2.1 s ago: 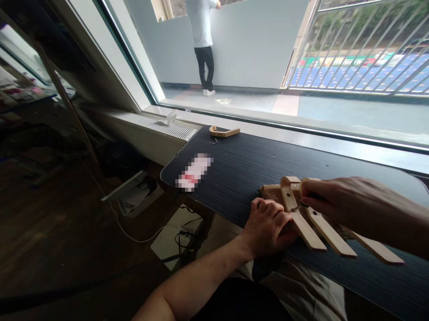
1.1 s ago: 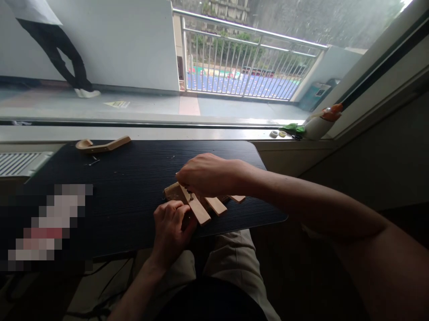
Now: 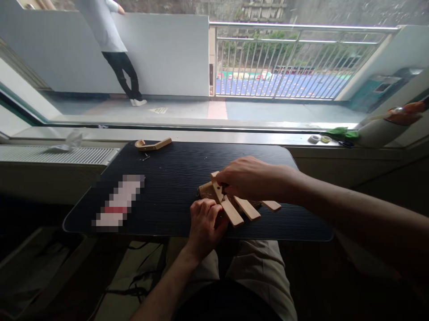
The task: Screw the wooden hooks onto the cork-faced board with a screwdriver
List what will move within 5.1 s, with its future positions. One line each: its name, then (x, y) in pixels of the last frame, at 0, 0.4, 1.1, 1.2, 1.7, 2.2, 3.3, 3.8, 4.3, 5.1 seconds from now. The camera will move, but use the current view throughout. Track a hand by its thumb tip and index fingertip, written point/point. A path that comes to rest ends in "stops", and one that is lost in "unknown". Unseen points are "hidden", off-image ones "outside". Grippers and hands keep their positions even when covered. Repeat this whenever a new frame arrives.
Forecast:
black-handled screwdriver: (225, 193) (227, 192) (229, 192) (228, 192) (225, 189) hidden hidden (275, 185) (284, 232) (278, 215)
cork-faced board with three attached hooks: (233, 199) (233, 199) (233, 199) (233, 199) (233, 199) (233, 199) (233, 199) (232, 198) (243, 208) (241, 206)
left hand: (226, 217)/(223, 210) (226, 217)/(222, 210) (226, 216)/(223, 211) (226, 217)/(223, 210) (226, 218)/(222, 211) (227, 217)/(222, 211) (227, 217)/(223, 210) (215, 208)/(205, 188) (231, 233)/(219, 199) (230, 227)/(220, 201)
right hand: (230, 187)/(229, 190) (220, 184)/(230, 184) (230, 194)/(227, 189) (232, 192)/(232, 196) (223, 190)/(225, 186) (219, 182)/(225, 185) (228, 185)/(228, 190) (281, 186)/(281, 197) (278, 232)/(270, 218) (273, 217)/(266, 206)

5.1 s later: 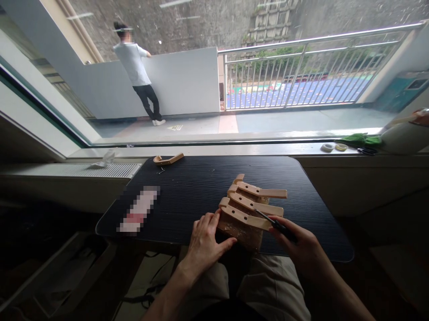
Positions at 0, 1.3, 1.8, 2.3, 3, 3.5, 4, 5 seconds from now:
black-handled screwdriver: (278, 226) hidden (280, 209) (295, 232) (330, 249) (319, 238) (295, 252) (295, 227)
cork-faced board with three attached hooks: (245, 217) (246, 209) (246, 209) (246, 209) (246, 209) (246, 209) (246, 209) (246, 202)
curved wooden hook: (168, 160) hidden (171, 138) (208, 219) (261, 229) (256, 226) (252, 232) (256, 225)

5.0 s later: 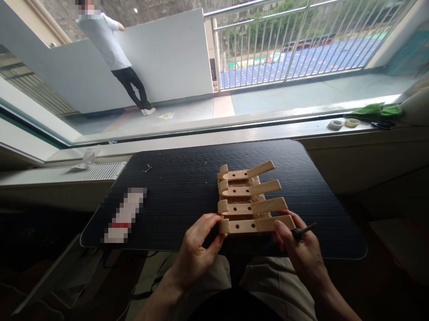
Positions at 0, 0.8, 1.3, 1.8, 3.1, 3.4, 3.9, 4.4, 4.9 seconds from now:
black-handled screwdriver: (302, 232) (297, 235) (292, 231) (293, 232) (286, 178) (286, 178) (284, 173) (293, 210) (284, 202)
curved wooden hook: (254, 226) (254, 228) (253, 228) (254, 226) (248, 221) (247, 220) (247, 219) (247, 224) (246, 225)
left hand: (220, 233)/(223, 219) (222, 236)/(225, 221) (223, 236)/(225, 222) (224, 234)/(225, 218) (225, 199)/(224, 187) (224, 200)/(225, 188) (223, 200)/(223, 186) (227, 207)/(223, 189) (226, 209)/(223, 192)
right hand: (275, 219)/(276, 212) (277, 221)/(274, 213) (275, 220)/(272, 211) (274, 218)/(273, 212) (264, 184)/(259, 180) (261, 184)/(258, 180) (261, 181)/(256, 178) (266, 201)/(266, 191) (271, 198)/(267, 192)

